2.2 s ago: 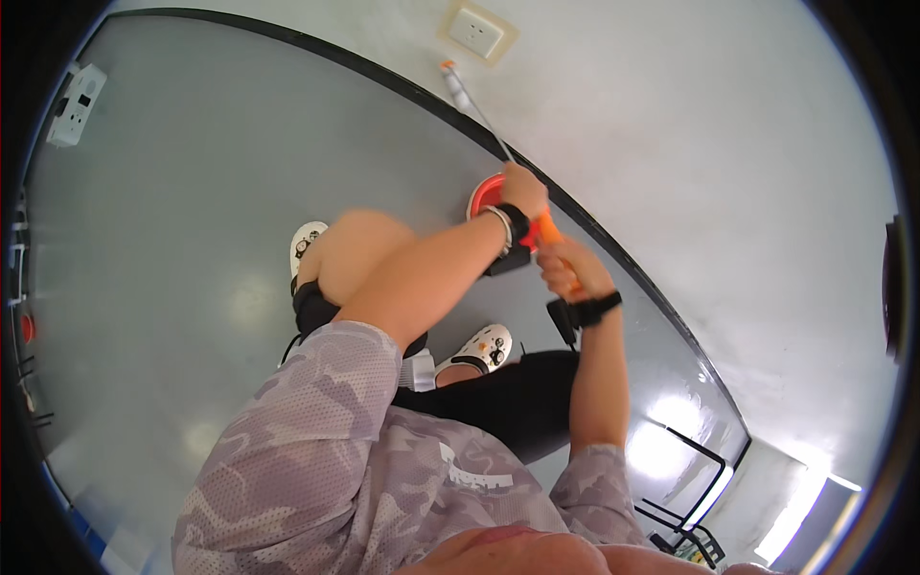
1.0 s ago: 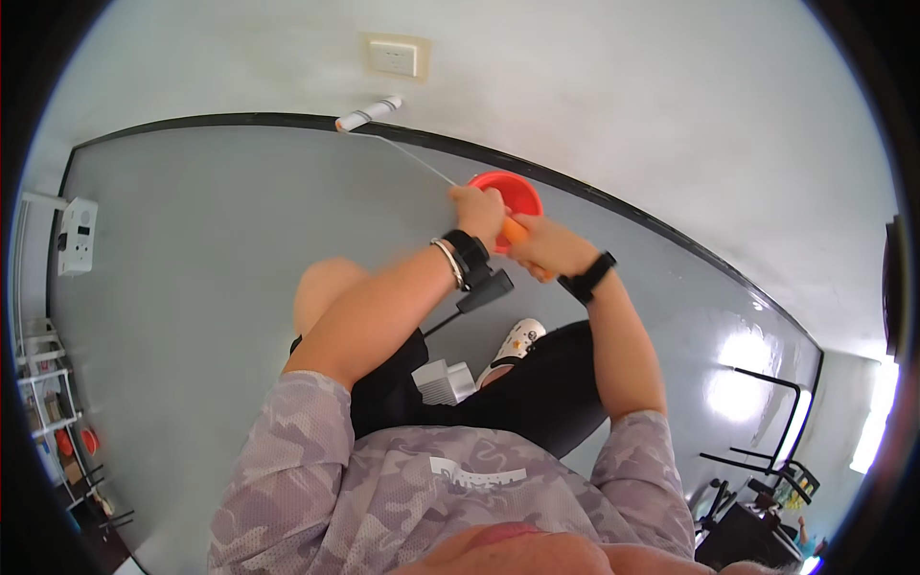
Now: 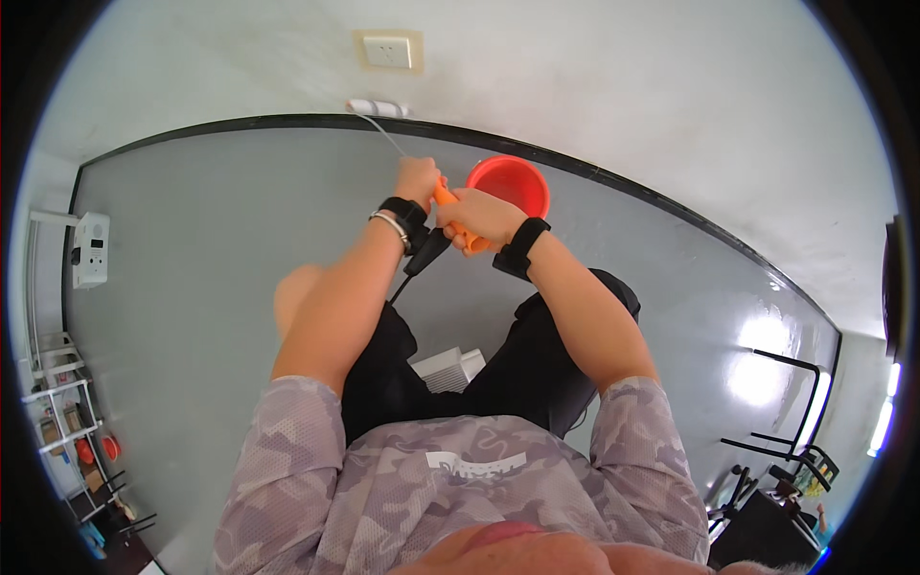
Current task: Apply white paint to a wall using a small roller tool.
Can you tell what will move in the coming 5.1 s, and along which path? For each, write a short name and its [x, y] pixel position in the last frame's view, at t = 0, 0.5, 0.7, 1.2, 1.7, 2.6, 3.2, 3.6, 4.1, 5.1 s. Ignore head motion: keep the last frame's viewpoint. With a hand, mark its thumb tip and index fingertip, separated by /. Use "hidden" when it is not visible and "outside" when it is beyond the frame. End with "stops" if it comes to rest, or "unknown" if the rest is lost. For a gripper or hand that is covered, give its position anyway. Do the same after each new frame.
small paint roller with orange handle: [402, 154] [438, 180] [456, 189] [398, 199] [435, 224] [357, 179] [329, 94] [368, 60] [336, 90] [439, 49]
left hand: [441, 161]/[445, 171] [472, 204]/[474, 217] [476, 202]/[481, 207] [377, 304]/[370, 299] [376, 298]/[380, 281] [293, 225]/[281, 214] [249, 134]/[220, 137] [264, 101]/[232, 108] [242, 118]/[211, 124] [342, 84]/[306, 82]
right hand: [442, 217]/[447, 220] [469, 228]/[472, 231] [522, 239]/[528, 248] [507, 320]/[513, 303] [462, 242]/[469, 256] [433, 260]/[422, 240] [485, 304]/[490, 282] [499, 310]/[503, 289] [501, 307]/[507, 288] [496, 300]/[501, 283]

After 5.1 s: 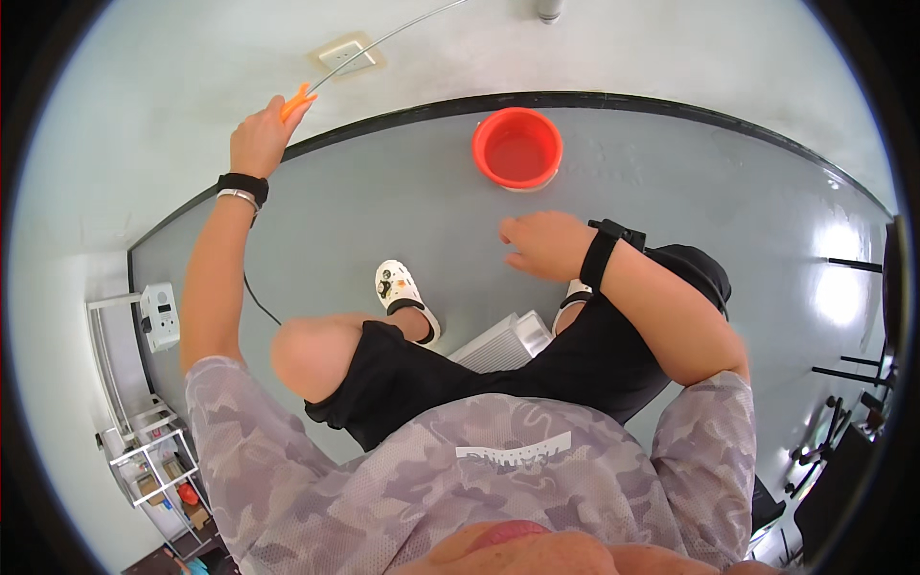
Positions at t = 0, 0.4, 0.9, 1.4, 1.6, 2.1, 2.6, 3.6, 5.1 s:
small paint roller with orange handle: [377, 43] [308, 121] [545, 44] [293, 123] [461, 70] [401, 108] [425, 165] [544, 179] [553, 120]
left hand: [305, 108]/[276, 119] [252, 147]/[224, 153] [473, 61]/[437, 59] [238, 147]/[212, 152] [371, 92]/[348, 87] [329, 139]/[309, 136] [323, 227]/[306, 223] [496, 235]/[499, 235] [498, 102]/[487, 106]
right hand: [513, 255]/[517, 236] [517, 262]/[514, 248] [506, 266]/[506, 257] [501, 287]/[490, 279] [505, 286]/[493, 278] [514, 292]/[505, 286] [497, 311]/[495, 297] [498, 239]/[498, 218] [535, 297]/[536, 281]

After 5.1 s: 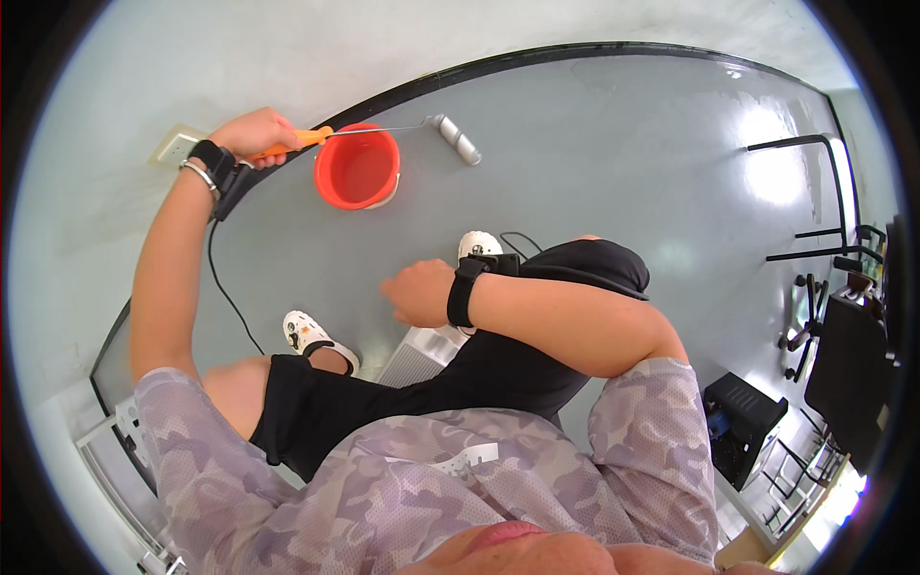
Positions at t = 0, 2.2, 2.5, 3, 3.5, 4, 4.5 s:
small paint roller with orange handle: [362, 131] [440, 155] [410, 211] [375, 268] [368, 192] [219, 231] [384, 118]
left hand: [301, 139]/[294, 147] [384, 172]/[383, 191] [367, 261]/[367, 269] [342, 341]/[337, 340] [346, 278]/[353, 269] [211, 325]/[221, 312] [351, 170]/[366, 168]
right hand: [404, 312]/[403, 294] [408, 317]/[406, 300] [418, 317]/[412, 308] [422, 373]/[417, 353] [412, 346]/[408, 327] [399, 363]/[393, 344] [408, 314]/[406, 304]

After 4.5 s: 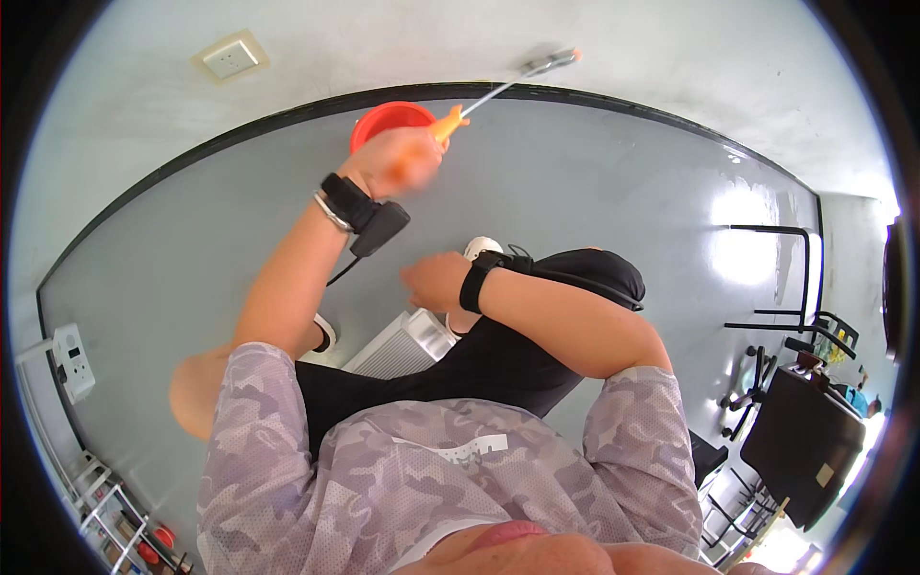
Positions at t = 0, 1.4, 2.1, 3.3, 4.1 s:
small paint roller with orange handle: [480, 102] [296, 85] [286, 100] [272, 99] [403, 102]
left hand: [432, 136]/[442, 140] [238, 196]/[232, 206] [230, 199]/[222, 214] [225, 206]/[218, 216] [346, 139]/[325, 140]
right hand: [423, 295]/[419, 285] [257, 123]/[260, 144] [246, 140]/[248, 162] [237, 148]/[239, 177] [364, 139]/[361, 140]

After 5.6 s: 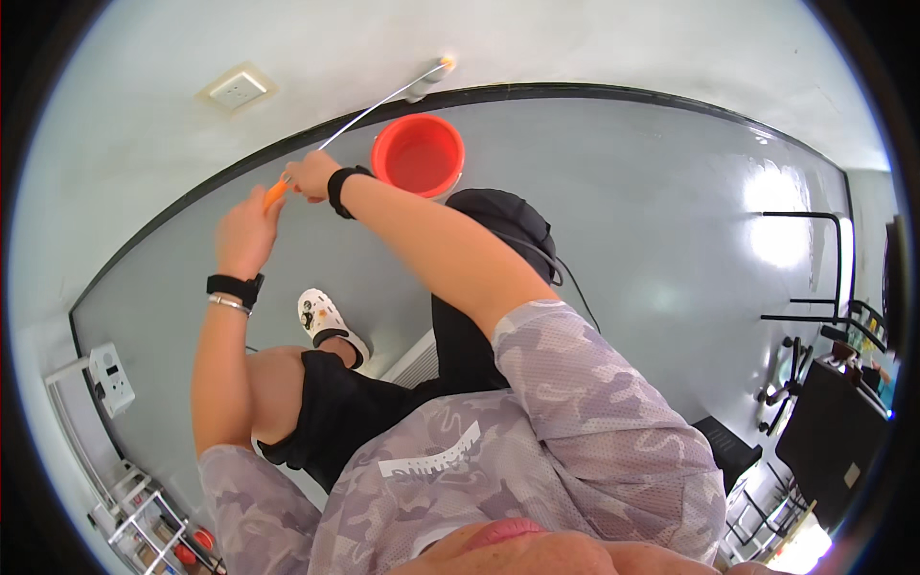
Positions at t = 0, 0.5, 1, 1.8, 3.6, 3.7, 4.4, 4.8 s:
small paint roller with orange handle: [342, 131] [305, 152] [361, 118] [343, 136] [233, 193] [224, 202] [242, 190] [232, 199]
left hand: [281, 198]/[266, 200] [254, 209]/[239, 215] [306, 160]/[286, 164] [304, 171]/[287, 177] [209, 239]/[209, 245] [201, 250]/[202, 253] [208, 245]/[201, 240] [208, 243]/[197, 253]
right hand: [286, 181]/[290, 182] [327, 273]/[320, 263] [351, 263]/[353, 247] [355, 270]/[356, 254] [363, 270]/[364, 255] [363, 273]/[364, 258] [361, 303]/[353, 286] [371, 297]/[360, 280]

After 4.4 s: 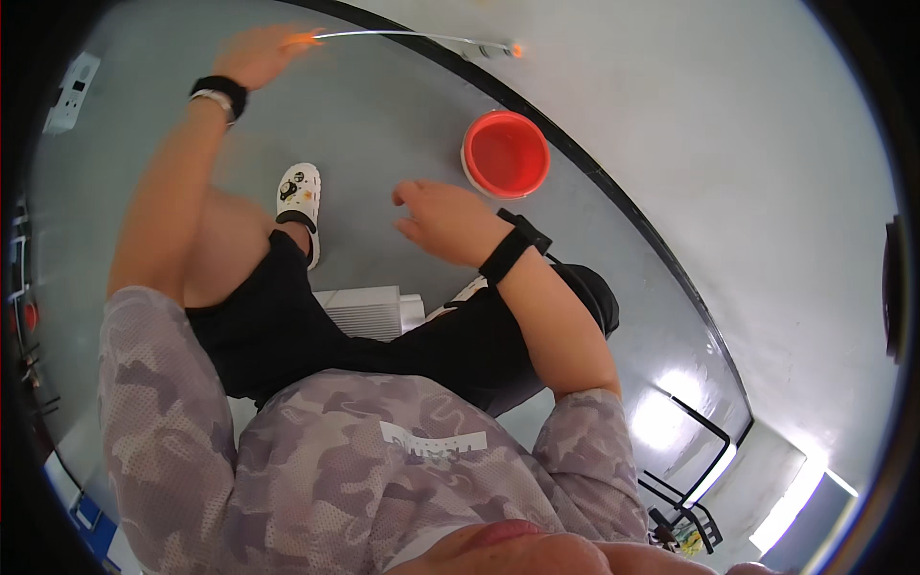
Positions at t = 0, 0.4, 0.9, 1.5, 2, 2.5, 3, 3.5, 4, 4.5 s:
small paint roller with orange handle: [385, 32] [364, 28] [243, 17] outside [330, 46] [340, 69] [309, 41] outside outside [368, 49]
left hand: [308, 38]/[300, 29] [303, 37]/[279, 36] [203, 70]/[185, 85] [161, 66]/[167, 84] [293, 115]/[300, 108] [305, 146]/[311, 162] [291, 107]/[310, 108] outside/[324, 4] [325, 5]/[344, 16] [377, 105]/[384, 126]
right hand: [398, 221]/[401, 201] [416, 225]/[417, 203] [415, 213]/[416, 193] [428, 217]/[431, 198] [429, 203]/[429, 188] [526, 190]/[525, 181] [507, 164]/[505, 156] [508, 173]/[506, 165] [508, 186]/[507, 176] [502, 183]/[500, 172]

